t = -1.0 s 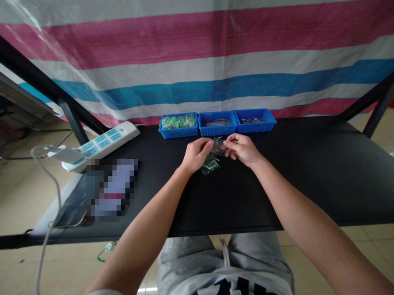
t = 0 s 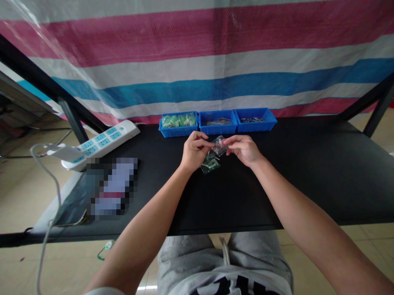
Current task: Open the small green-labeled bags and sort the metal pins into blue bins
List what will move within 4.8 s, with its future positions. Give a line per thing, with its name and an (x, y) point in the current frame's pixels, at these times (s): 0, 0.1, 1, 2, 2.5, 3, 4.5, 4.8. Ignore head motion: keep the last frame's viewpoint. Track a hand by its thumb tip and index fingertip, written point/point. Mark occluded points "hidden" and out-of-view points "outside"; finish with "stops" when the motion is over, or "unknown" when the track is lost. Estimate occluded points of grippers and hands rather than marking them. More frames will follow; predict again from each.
left hand: (210, 144)/(214, 146) (210, 144)/(214, 146) (215, 142)/(211, 137) (201, 142)/(202, 141) (218, 139)/(214, 123) (215, 125)/(212, 123) (211, 145)/(212, 147) (216, 147)/(216, 147)
right hand: (228, 147)/(225, 144) (227, 148)/(224, 143) (222, 145)/(222, 149) (221, 149)/(218, 145) (222, 151)/(218, 145) (221, 152)/(216, 145) (221, 150)/(217, 148) (218, 145)/(221, 152)

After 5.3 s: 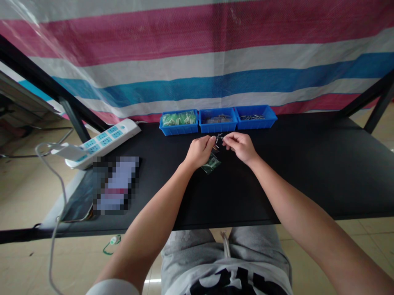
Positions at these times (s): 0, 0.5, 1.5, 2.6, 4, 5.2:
small green-labeled bag: (211, 165) (211, 165) (211, 165) (211, 165) (223, 141) (219, 137)
left hand: (215, 137)/(214, 148) (214, 137)/(212, 146) (215, 142)/(214, 137) (208, 169)/(208, 140) (222, 145)/(216, 137) (218, 141)/(212, 131)
right hand: (223, 138)/(223, 144) (221, 139)/(222, 144) (236, 132)/(237, 118) (221, 149)/(216, 143) (226, 139)/(229, 134) (224, 135)/(227, 128)

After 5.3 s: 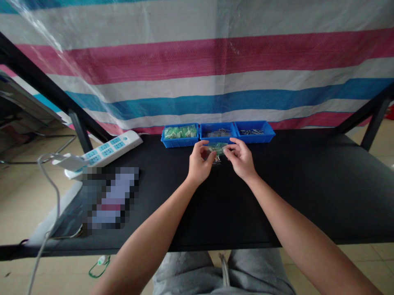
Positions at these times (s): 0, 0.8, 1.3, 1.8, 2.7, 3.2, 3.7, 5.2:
small green-labeled bag: (218, 150) (187, 131) hidden hidden hidden hidden hidden hidden
left hand: (215, 153)/(209, 143) (177, 130)/(180, 119) (197, 145)/(200, 140) (203, 156)/(210, 152) (213, 151)/(211, 161) (214, 152)/(216, 156) (214, 154)/(217, 155) (199, 161)/(203, 159)
right hand: (225, 150)/(229, 140) (222, 153)/(223, 144) (224, 154)/(222, 151) (223, 158)/(221, 158) (224, 153)/(223, 156) (222, 151)/(223, 160) (222, 156)/(222, 158) (239, 148)/(239, 136)

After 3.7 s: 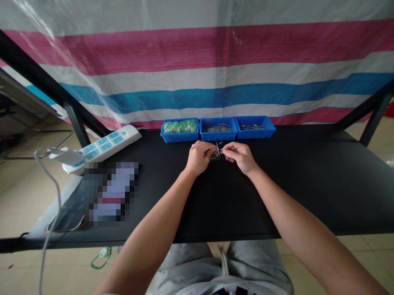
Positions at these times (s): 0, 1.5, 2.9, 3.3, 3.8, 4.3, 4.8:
metal pin: hidden hidden hidden hidden (220, 155) (221, 152) (243, 127)
left hand: (214, 148)/(217, 150) (199, 156)/(203, 154) (216, 149)/(216, 155) (215, 150)/(217, 150) (210, 153)/(213, 155) (212, 153)/(214, 153) (212, 150)/(210, 143)
right hand: (222, 151)/(223, 152) (239, 143)/(239, 131) (222, 150)/(222, 154) (222, 150)/(221, 153) (220, 157)/(222, 158) (221, 153)/(223, 158) (241, 135)/(243, 131)

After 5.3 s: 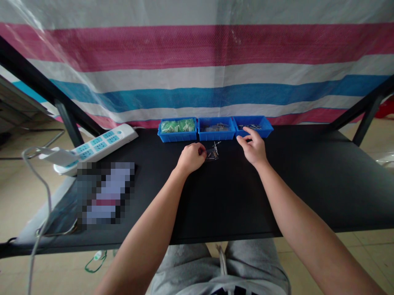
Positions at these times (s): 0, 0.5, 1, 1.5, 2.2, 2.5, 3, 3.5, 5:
metal pin: hidden hidden hidden hidden (220, 149) (219, 147) (227, 138) hidden hidden
left hand: (204, 153)/(205, 152) (203, 159)/(204, 158) (212, 154)/(213, 156) (214, 150)/(213, 157) (213, 148)/(214, 150) (212, 148)/(213, 153) (211, 145)/(212, 146) (211, 149)/(212, 147) (220, 153)/(218, 152)
right hand: (238, 137)/(241, 128) (221, 148)/(221, 147) (219, 151)/(222, 158) (219, 153)/(219, 154) (221, 149)/(220, 154) (220, 151)/(219, 147) (232, 142)/(231, 139) (240, 140)/(247, 123) (223, 149)/(222, 155)

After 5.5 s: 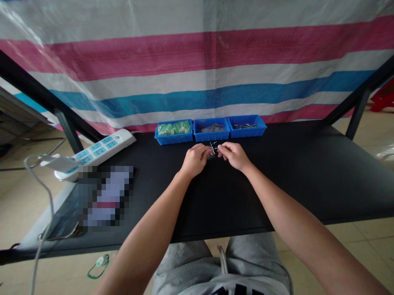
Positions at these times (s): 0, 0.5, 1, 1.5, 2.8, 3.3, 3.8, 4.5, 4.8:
left hand: (211, 150)/(212, 153) (211, 151)/(211, 156) (211, 150)/(211, 154) (214, 152)/(212, 151) (202, 152)/(204, 147) (205, 153)/(208, 149) (206, 155)/(209, 151) (206, 147)/(207, 153) (209, 148)/(207, 158)
right hand: (218, 147)/(218, 154) (217, 149)/(218, 156) (218, 153)/(218, 153) (224, 148)/(221, 150) (242, 137)/(249, 123) (216, 153)/(213, 151) (217, 155)/(217, 156) (217, 152)/(216, 155) (217, 150)/(217, 154)

